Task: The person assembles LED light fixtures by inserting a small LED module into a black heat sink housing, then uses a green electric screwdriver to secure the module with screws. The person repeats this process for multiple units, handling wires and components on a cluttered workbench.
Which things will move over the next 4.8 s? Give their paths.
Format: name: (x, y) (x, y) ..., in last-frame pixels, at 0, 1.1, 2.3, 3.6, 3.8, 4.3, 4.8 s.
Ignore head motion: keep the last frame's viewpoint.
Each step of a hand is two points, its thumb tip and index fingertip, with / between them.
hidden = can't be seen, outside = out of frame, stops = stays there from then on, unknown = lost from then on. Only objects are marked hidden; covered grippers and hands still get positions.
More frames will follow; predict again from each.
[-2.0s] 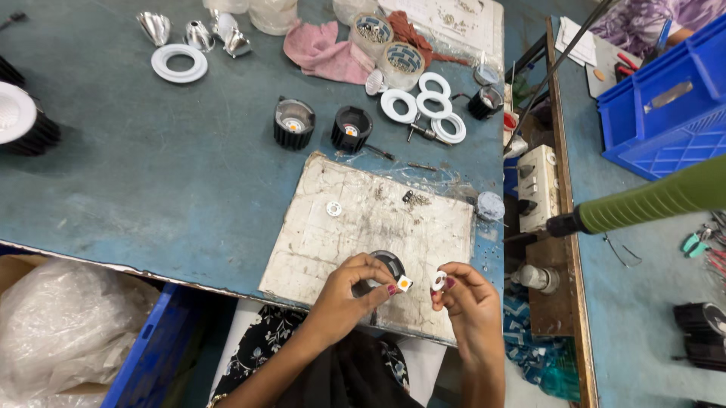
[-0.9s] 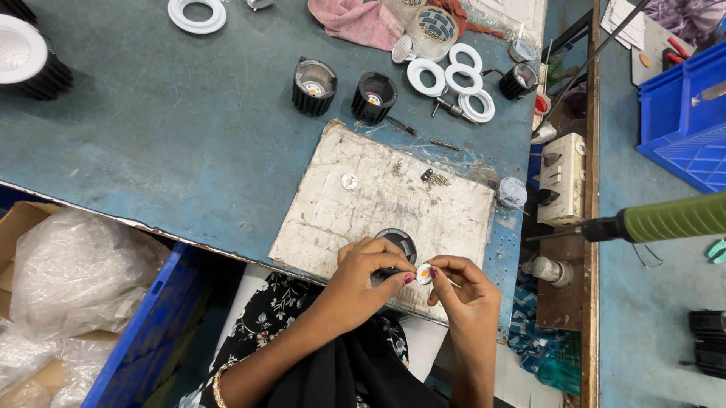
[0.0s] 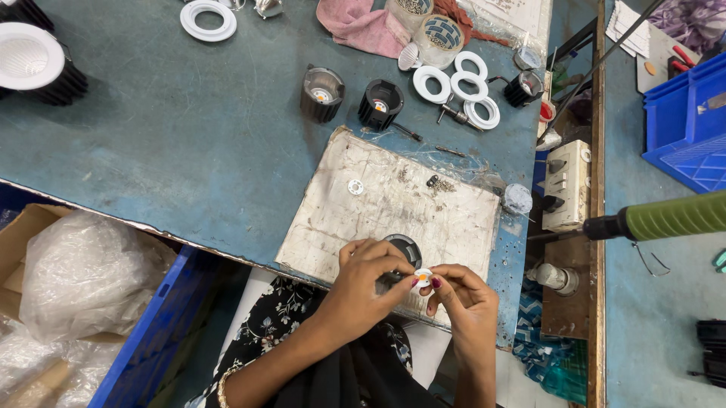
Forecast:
small round white LED holder: (422, 278) (417, 280) (407, 285) stops
left hand: (413, 284)/(411, 279) (408, 284)/(405, 277) (401, 291)/(404, 268) (322, 256)/(322, 248) (321, 256)/(320, 255) (316, 259)/(322, 250) (328, 311)/(329, 301)
right hand: (436, 280)/(430, 272) (425, 290)/(425, 282) (414, 295)/(412, 282) (422, 290)/(418, 284) stops

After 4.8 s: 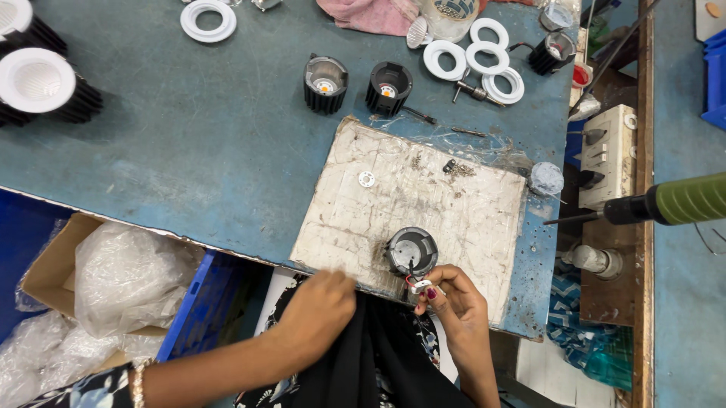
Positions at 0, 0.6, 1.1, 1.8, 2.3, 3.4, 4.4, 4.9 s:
black heat sink housing: (411, 253) (411, 253) (411, 253) (406, 267) (405, 274) stops
left hand: (339, 310)/(340, 300) (404, 291)/(409, 274) (410, 290)/(410, 276) (399, 280)/(405, 273) (409, 284)/(415, 276) (405, 279)/(411, 268) stops
right hand: (428, 288)/(425, 282) (420, 291)/(417, 278) (423, 283)/(422, 274) (389, 300)/(411, 246) (428, 285)/(424, 271) (562, 200)/(561, 193) (568, 190)/(563, 191) (559, 199)/(554, 194)

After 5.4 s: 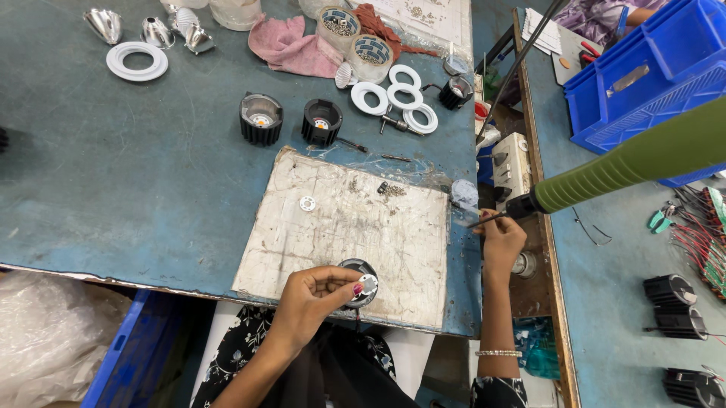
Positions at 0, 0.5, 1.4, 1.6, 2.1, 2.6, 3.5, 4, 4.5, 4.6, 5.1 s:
thin thermal paste applicator stick: (467, 209) (453, 267) (381, 287) (379, 287) (377, 291) (379, 292) (389, 285) (389, 288) (487, 228) (487, 213) hidden
right hand: (486, 212)/(482, 211) (470, 276)/(459, 270) (395, 310)/(397, 299) (389, 311)/(392, 301) (387, 313)/(386, 300) (397, 314)/(392, 299) (407, 299)/(401, 287) (410, 297)/(402, 287) (494, 238)/(493, 231) (497, 223)/(498, 217) (495, 229)/(503, 217)

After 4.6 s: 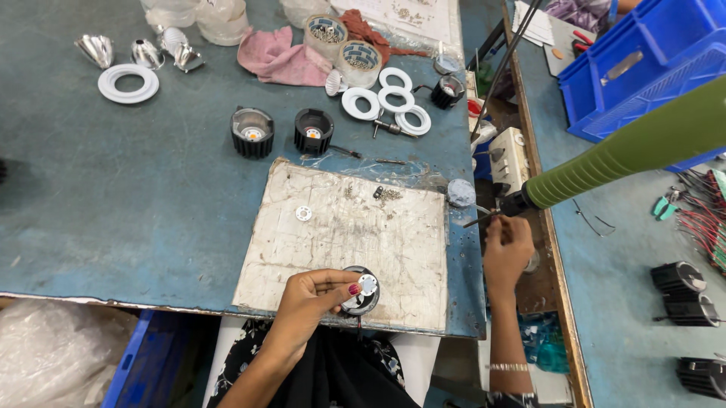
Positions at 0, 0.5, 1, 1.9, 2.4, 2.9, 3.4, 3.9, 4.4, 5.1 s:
small square LED chip with orange center: (366, 284) (364, 285) (365, 291) (365, 288) (363, 288) (361, 287) (359, 286) (368, 289) (375, 313) (380, 313)
small round white LED holder: (366, 284) (364, 285) (365, 291) (365, 288) (363, 289) (362, 288) (359, 286) (368, 290) (375, 313) (380, 313)
black heat sink housing: (357, 291) (357, 291) (357, 291) (357, 291) (357, 291) (357, 291) (357, 291) (352, 294) (359, 317) (368, 325)
left hand: (355, 289)/(360, 282) (352, 288)/(358, 282) (351, 295)/(357, 284) (349, 302)/(350, 287) (347, 299)/(347, 286) (347, 297)/(347, 287) (347, 293)/(345, 288) (358, 325)/(338, 254) (365, 342)/(342, 286) (373, 363)/(346, 278)
right hand: (495, 220)/(495, 213) (494, 225)/(501, 213) (378, 294)/(368, 276) (381, 288)/(378, 277) (376, 299)/(377, 285) (374, 295)/(372, 288) (371, 288)/(368, 287) (378, 293)/(376, 292) (386, 319)/(385, 312) (391, 321)/(391, 312)

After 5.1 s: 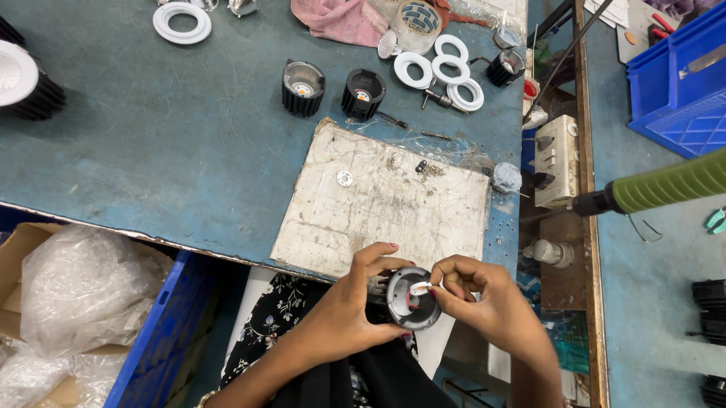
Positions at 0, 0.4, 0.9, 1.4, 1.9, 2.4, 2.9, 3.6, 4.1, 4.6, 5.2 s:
small square LED chip with orange center: (420, 288) (412, 289) (403, 291) (394, 292) (392, 288) hidden hidden hidden hidden hidden hidden
small round white LED holder: (420, 288) (403, 296) (396, 292) (394, 291) (392, 288) (391, 285) (395, 285) stops
black heat sink housing: (408, 298) (402, 298) (397, 296) (395, 291) stops
left hand: (410, 336)/(391, 248) (406, 329)/(392, 252) (401, 326)/(388, 256) (401, 318)/(379, 255) (399, 317)/(382, 261) (396, 317)/(403, 292) (380, 305)/(416, 286) (385, 309)/(417, 300) (379, 304)/(418, 293) (382, 309)/(413, 306) (381, 308)/(414, 303)
right hand: (431, 297)/(430, 288) (415, 306)/(417, 294) (406, 301)/(410, 293) (401, 297)/(408, 291) (400, 288)/(405, 281) (399, 284)/(405, 281) (408, 291)/(405, 281) (406, 312)/(402, 263) (403, 311)/(403, 264) (403, 315)/(397, 258) (404, 316)/(390, 257)

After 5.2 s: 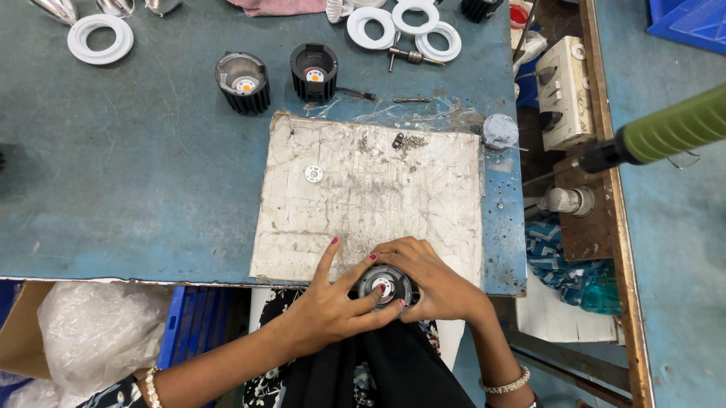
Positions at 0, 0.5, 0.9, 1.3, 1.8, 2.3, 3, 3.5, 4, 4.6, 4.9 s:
green electric screwdriver: (672, 130) (672, 130) (672, 130) (672, 130) (672, 130) (672, 130) (651, 135) (644, 144) (660, 126) (616, 222) (553, 325)
tiny metal screw: hidden hidden hidden (383, 163) (443, 176) (511, 190) (494, 196) (487, 204) (495, 189) (433, 264) (373, 292)
left hand: (369, 316)/(401, 308) (370, 314)/(398, 303) (365, 314)/(395, 299) (367, 312)/(394, 297) (363, 314)/(393, 297) (365, 312)/(391, 297) (364, 312)/(385, 302) (366, 317)/(373, 308) stops
right hand: (396, 319)/(373, 258) (411, 287)/(377, 261) (408, 175)/(402, 166) (385, 167)/(390, 161) (479, 197)/(474, 186) (520, 187)/(521, 179) (496, 202)/(500, 191) (493, 209)/(493, 196) (675, 152)/(677, 106) outside/(655, 188) (604, 333)/(531, 307)

